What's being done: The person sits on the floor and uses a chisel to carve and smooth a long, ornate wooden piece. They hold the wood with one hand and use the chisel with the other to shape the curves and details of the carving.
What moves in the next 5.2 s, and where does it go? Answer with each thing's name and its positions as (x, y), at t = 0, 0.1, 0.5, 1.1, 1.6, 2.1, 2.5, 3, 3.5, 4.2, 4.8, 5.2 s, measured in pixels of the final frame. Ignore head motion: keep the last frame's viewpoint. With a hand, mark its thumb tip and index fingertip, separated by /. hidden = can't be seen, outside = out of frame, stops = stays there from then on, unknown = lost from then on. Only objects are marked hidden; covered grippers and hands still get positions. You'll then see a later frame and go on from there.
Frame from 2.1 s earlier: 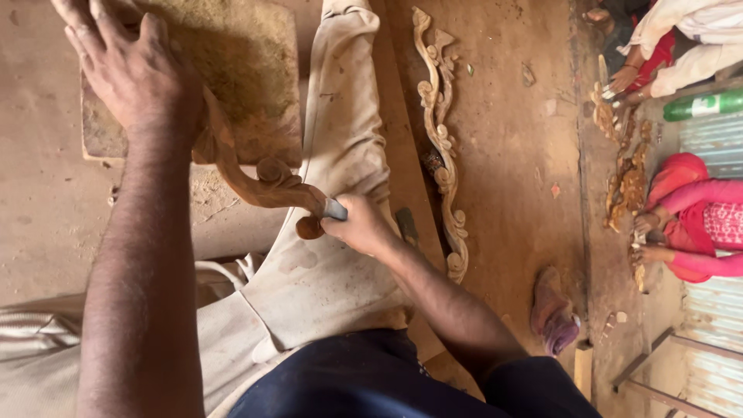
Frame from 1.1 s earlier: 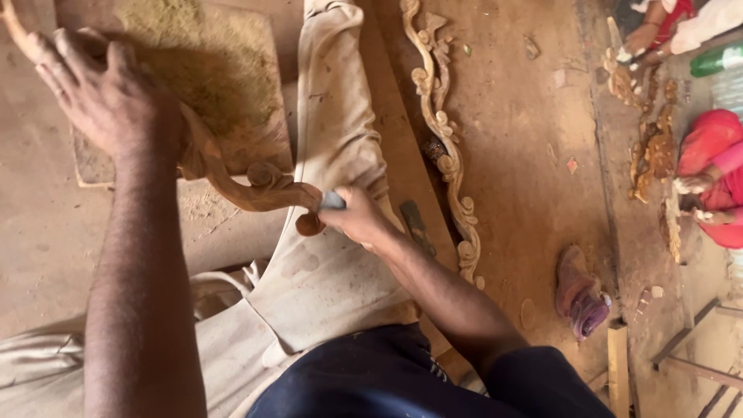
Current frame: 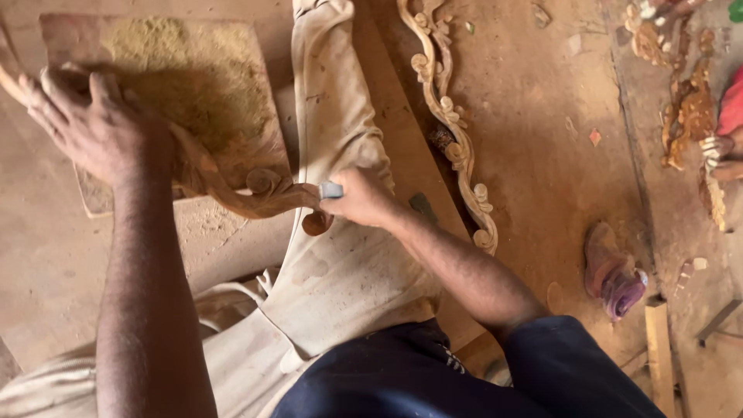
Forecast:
long carved wooden scroll piece: (122, 107) (122, 104) (111, 105) (100, 104) (98, 106) (95, 102) (98, 111) (96, 110) (93, 103) (104, 112) (95, 109) (96, 109)
small flat grey smoothing tool: (331, 190) (332, 201) (338, 215) (327, 213) (284, 197) (312, 215) (330, 214) (315, 219) (293, 199) (309, 218) (305, 197) (338, 189)
left hand: (111, 82)/(113, 78) (107, 81)/(111, 79) (103, 87)/(101, 76) (85, 77)/(93, 74) (99, 88)/(101, 80) (76, 82)/(81, 70) (81, 85)/(91, 88) (75, 78)/(74, 61) (85, 82)/(99, 90) (84, 84)/(99, 93) (84, 80)/(88, 74) (90, 84)/(96, 89)
right hand: (325, 213)/(333, 210) (326, 214)/(334, 212) (320, 207)/(327, 210) (297, 195)/(313, 188) (283, 210)/(307, 198) (289, 228)/(302, 203) (302, 223)/(322, 212) (289, 229)/(300, 200) (286, 222)/(298, 199) (295, 239)/(287, 204) (296, 213)/(306, 196) (307, 174)/(309, 176)

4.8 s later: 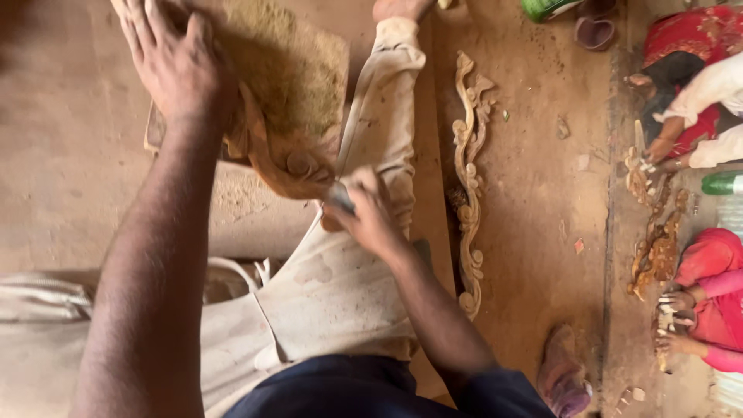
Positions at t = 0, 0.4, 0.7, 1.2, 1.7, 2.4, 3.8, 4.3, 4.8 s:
long carved wooden scroll piece: (195, 56) (194, 56) (178, 38) (204, 39) (203, 54) (196, 56) (202, 61) (205, 55) (210, 79)
small flat grey smoothing tool: (340, 199) (370, 202) (345, 193) (338, 214) (339, 235) (333, 223) (302, 217) (305, 209) (309, 220)
left hand: (201, 29)/(203, 26) (201, 34)/(199, 40) (191, 23)/outside (207, 23)/(204, 9) (206, 25)/(209, 31) (210, 44)/(211, 47) (213, 48)/(213, 51) (214, 44)/(213, 49) (217, 52)/(217, 53)
right hand: (327, 210)/(341, 198) (350, 178)/(348, 181) (344, 189)/(346, 192) (326, 194)/(331, 197) (323, 200)/(323, 198) (311, 203)/(320, 207) (306, 238)/(296, 216) (311, 234)/(298, 219) (302, 229)/(297, 210)

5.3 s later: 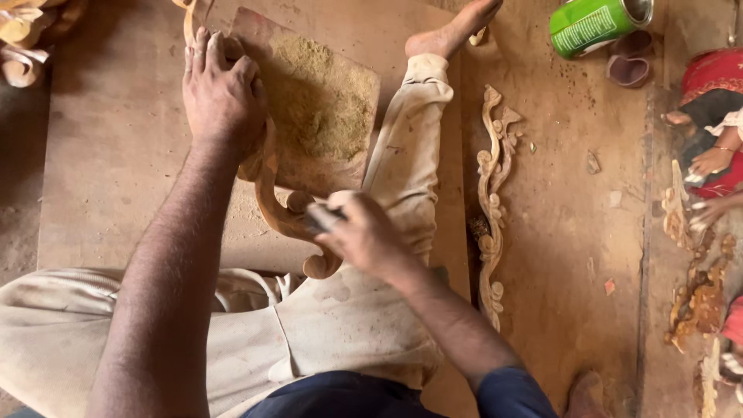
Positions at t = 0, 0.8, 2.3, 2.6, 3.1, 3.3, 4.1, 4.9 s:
long carved wooden scroll piece: (241, 93) (240, 92) (248, 129) (246, 125) (250, 139) (265, 137) (333, 133) (295, 135)
small flat grey smoothing tool: (323, 216) (316, 225) (272, 225) (269, 213) (272, 223) (297, 292) (382, 252) (381, 243)
left hand: (251, 74)/(250, 76) (254, 78)/(246, 52) (267, 258)/(276, 246) (267, 265)/(276, 251) (258, 257)/(273, 244) (276, 275)/(283, 253) (234, 252)/(240, 220) (230, 279)/(280, 276)
right hand: (322, 240)/(320, 213) (309, 236)/(304, 200) (276, 255)/(278, 222) (275, 249)/(276, 219) (281, 253)/(276, 225) (306, 297)/(298, 273) (376, 262)/(380, 237) (403, 231)/(385, 219)

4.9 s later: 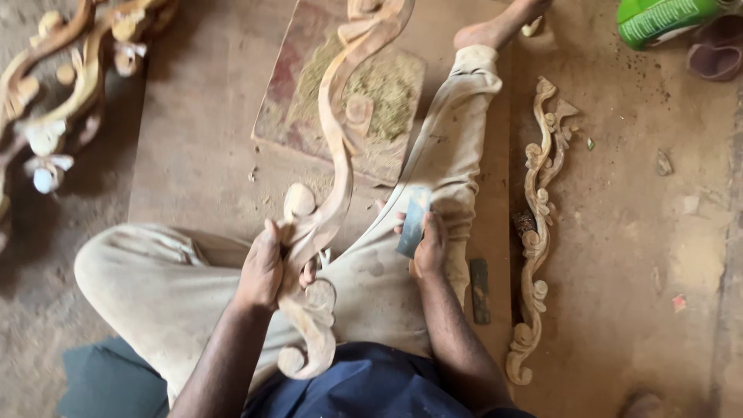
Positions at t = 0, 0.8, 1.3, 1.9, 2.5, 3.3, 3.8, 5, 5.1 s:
long carved wooden scroll piece: (330, 102) (321, 120) (322, 128) (330, 129) (329, 134) (334, 112) (334, 98) (315, 94) (313, 92)
small flat grey smoothing tool: (413, 222) (407, 208) (328, 238) (338, 243) (336, 249) (362, 255) (369, 249) (351, 254) (359, 238)
left hand: (266, 220)/(310, 229) (318, 234)/(320, 219) (296, 254)/(314, 268) (293, 251)/(319, 267) (299, 251)/(316, 268) (308, 201)/(318, 214) (321, 184)/(336, 189) (305, 184)/(325, 179) (303, 183)/(322, 180)
right hand: (435, 211)/(420, 200) (399, 218)/(401, 194) (339, 243)/(323, 227) (343, 250)/(324, 236) (350, 251)/(335, 238) (365, 266)/(359, 243) (365, 272)/(359, 250) (351, 274)/(340, 263) (352, 274)/(341, 262)

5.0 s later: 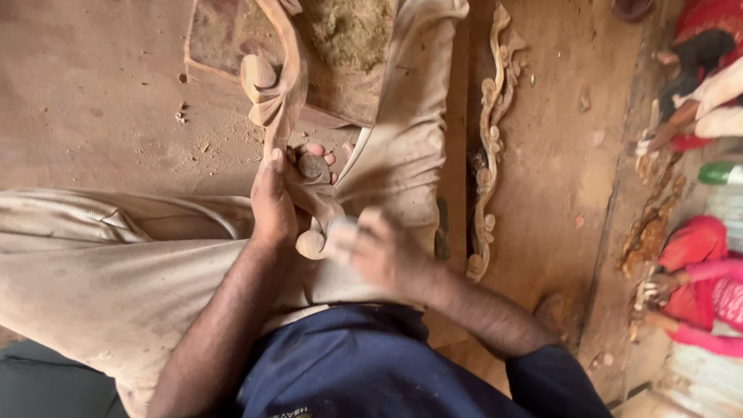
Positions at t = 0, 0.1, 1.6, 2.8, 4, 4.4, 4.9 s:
long carved wooden scroll piece: (276, 14) (273, 11) (259, 2) outside outside outside outside
small flat grey smoothing tool: (342, 230) (349, 210) (350, 217) (407, 250) (381, 214) (356, 219) (382, 207)
right hand: (346, 253)/(332, 242) (346, 252)/(332, 241) (348, 236)/(337, 226) (404, 240)/(390, 229) (378, 231)/(375, 212) (357, 237)/(359, 206) (388, 215)/(381, 195)

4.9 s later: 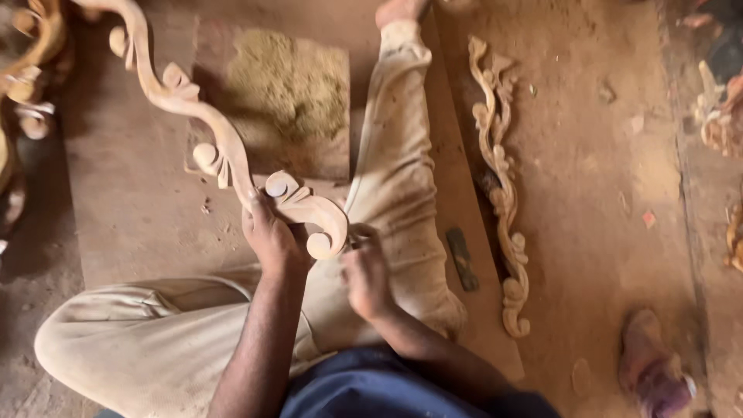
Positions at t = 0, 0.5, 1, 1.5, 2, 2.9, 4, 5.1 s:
long carved wooden scroll piece: (168, 101) (155, 112) (162, 92) (119, 132) (153, 198) (140, 186) (158, 181) (97, 108)
small flat grey smoothing tool: (354, 243) (340, 234) (333, 206) (356, 200) (390, 181) (382, 201) (422, 159) (365, 196)
left hand: (256, 199)/(269, 187) (250, 198)/(258, 195) (257, 194)/(262, 191) (273, 195)/(276, 188) (362, 200)/(361, 154) (361, 162)/(365, 137) (358, 158)/(357, 152) (307, 154)/(268, 151)
right hand: (359, 249)/(353, 232) (338, 233)/(325, 212) (348, 229)/(333, 208) (351, 217)/(363, 189) (368, 202)/(378, 169) (395, 174)/(395, 143) (397, 177)/(394, 164) (349, 206)/(344, 181)

